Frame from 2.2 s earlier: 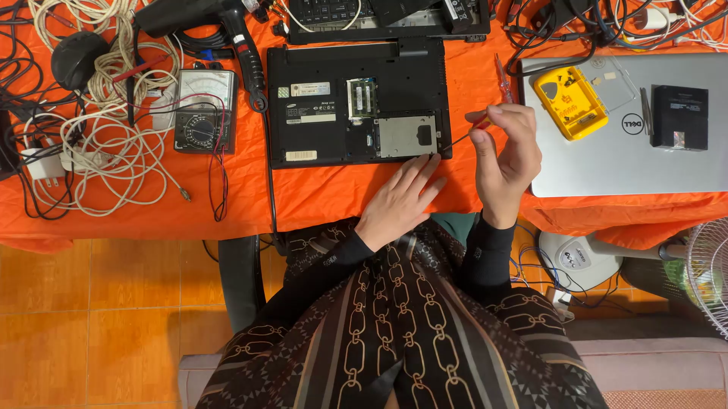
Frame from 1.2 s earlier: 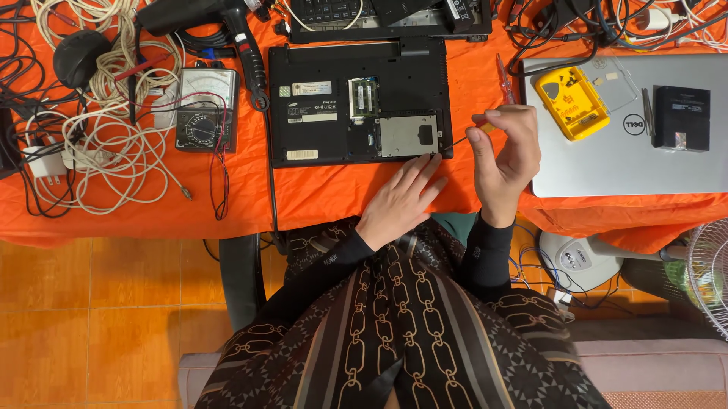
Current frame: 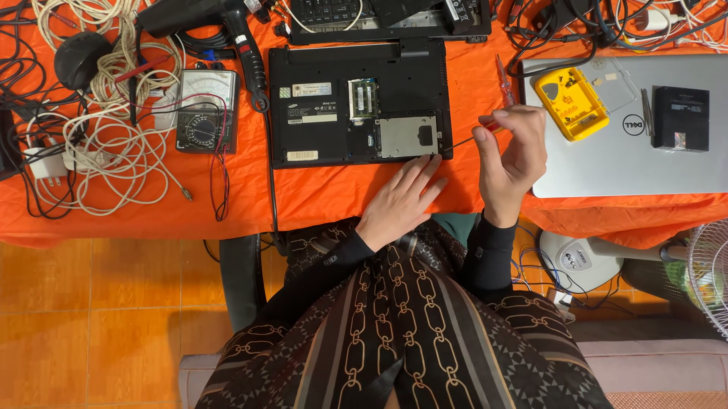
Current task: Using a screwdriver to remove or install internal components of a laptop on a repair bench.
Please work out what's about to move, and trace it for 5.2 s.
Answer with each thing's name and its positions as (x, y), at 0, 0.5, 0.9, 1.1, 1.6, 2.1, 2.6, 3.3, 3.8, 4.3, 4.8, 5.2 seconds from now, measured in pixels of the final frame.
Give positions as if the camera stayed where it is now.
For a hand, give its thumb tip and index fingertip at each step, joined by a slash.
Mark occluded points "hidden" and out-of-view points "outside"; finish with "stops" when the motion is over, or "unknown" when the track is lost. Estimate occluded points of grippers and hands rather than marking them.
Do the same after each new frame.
right hand: (476, 126)/(495, 114) (475, 129)/(493, 117) (471, 134)/(476, 113) (467, 131)/(482, 122) (481, 130)/(485, 110) (472, 128)/(480, 116) (472, 127)/(492, 114) (482, 130)/(488, 116) (470, 128)/(485, 118) (474, 125)/(498, 117) (468, 114)/(492, 103) (463, 119)/(471, 103)

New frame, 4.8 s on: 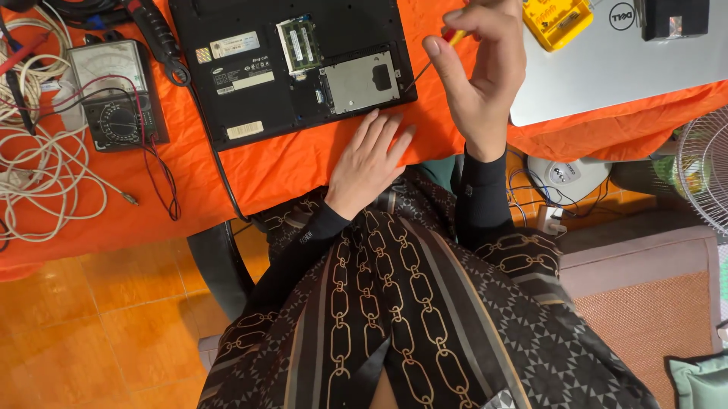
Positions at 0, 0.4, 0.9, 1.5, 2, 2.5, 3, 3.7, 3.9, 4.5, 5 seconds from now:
yellow and red screwdriver: (453, 42) (431, 50) (438, 54) (439, 53) (441, 49) (444, 48) (443, 52) (444, 45) (442, 49) (439, 48) (439, 56)
right hand: (428, 41)/(455, 22) (421, 50)/(427, 26) (437, 48)/(435, 28) (436, 51)/(439, 27) (432, 53)/(443, 16) (435, 54)/(450, 13) (443, 52)/(448, 17) (440, 49)/(448, 14) (434, 52)/(445, 23) (430, 56)/(446, 24) (428, 54)/(448, 28)

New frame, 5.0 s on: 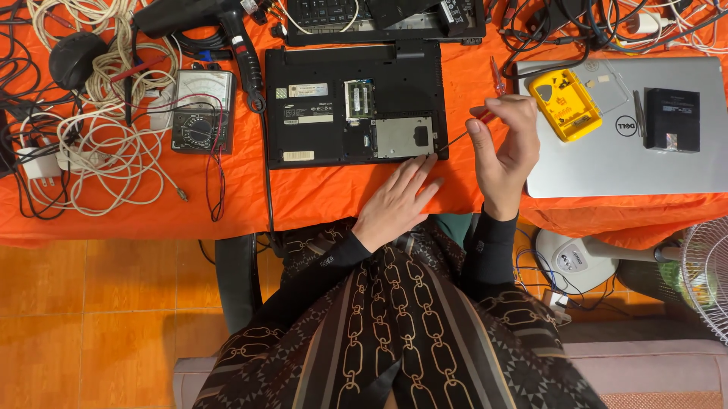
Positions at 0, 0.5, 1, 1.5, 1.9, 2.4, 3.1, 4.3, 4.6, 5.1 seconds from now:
right hand: (467, 120)/(487, 103) (471, 119)/(482, 104) (468, 120)/(477, 101) (475, 117)/(483, 96) (471, 117)/(489, 86) (464, 117)/(478, 97) (473, 115)/(479, 95) (488, 118)/(487, 100) (467, 118)/(482, 113) (471, 120)/(484, 107)

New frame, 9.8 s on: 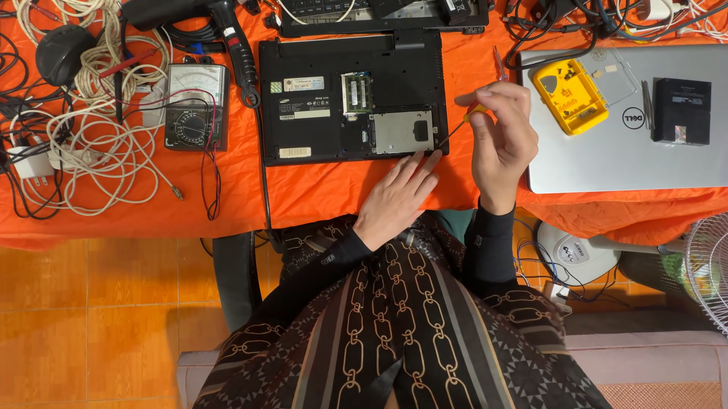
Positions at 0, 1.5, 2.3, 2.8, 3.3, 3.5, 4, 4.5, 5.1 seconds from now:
right hand: (471, 110)/(477, 94) (468, 113)/(477, 93) (467, 111)/(479, 95) (473, 112)/(485, 91) (474, 115)/(485, 93) (475, 115)/(486, 93) (476, 114)/(486, 95) (471, 111)/(482, 90) (470, 111)/(489, 84)

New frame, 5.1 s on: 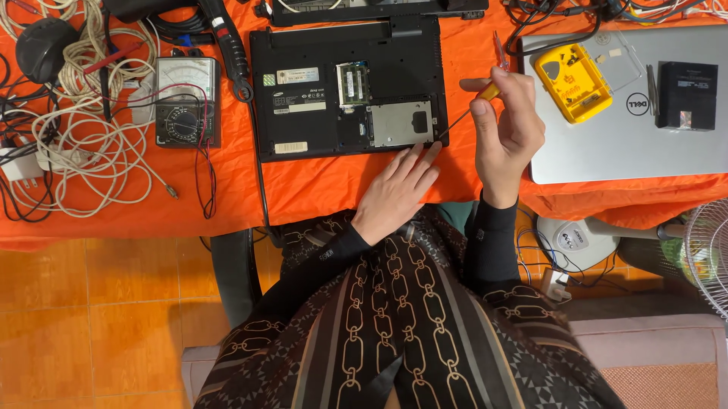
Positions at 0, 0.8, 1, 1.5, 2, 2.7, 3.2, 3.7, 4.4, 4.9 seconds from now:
yellow and red screwdriver: (480, 101) (574, 100) (623, 93) (625, 73) (587, 53) (559, 131) (579, 116) (499, 109) (510, 112) (545, 113)
left hand: (422, 200)/(431, 166) (421, 198)/(431, 169) (421, 197)/(432, 169) (432, 188)/(442, 166) (436, 201)/(449, 177) (434, 227)/(442, 200) (440, 221)/(453, 184) (445, 219)/(459, 183) (450, 220)/(456, 188) (289, 116)/(267, 78)
right hand: (472, 100)/(491, 72) (623, 83)/(641, 66) (688, 93)/(699, 82) (686, 64)/(688, 61) (644, 43)/(646, 45) (613, 144)/(629, 144) (639, 124)/(641, 124) (540, 108)/(543, 102) (557, 113)/(557, 110) (594, 117)/(591, 111)

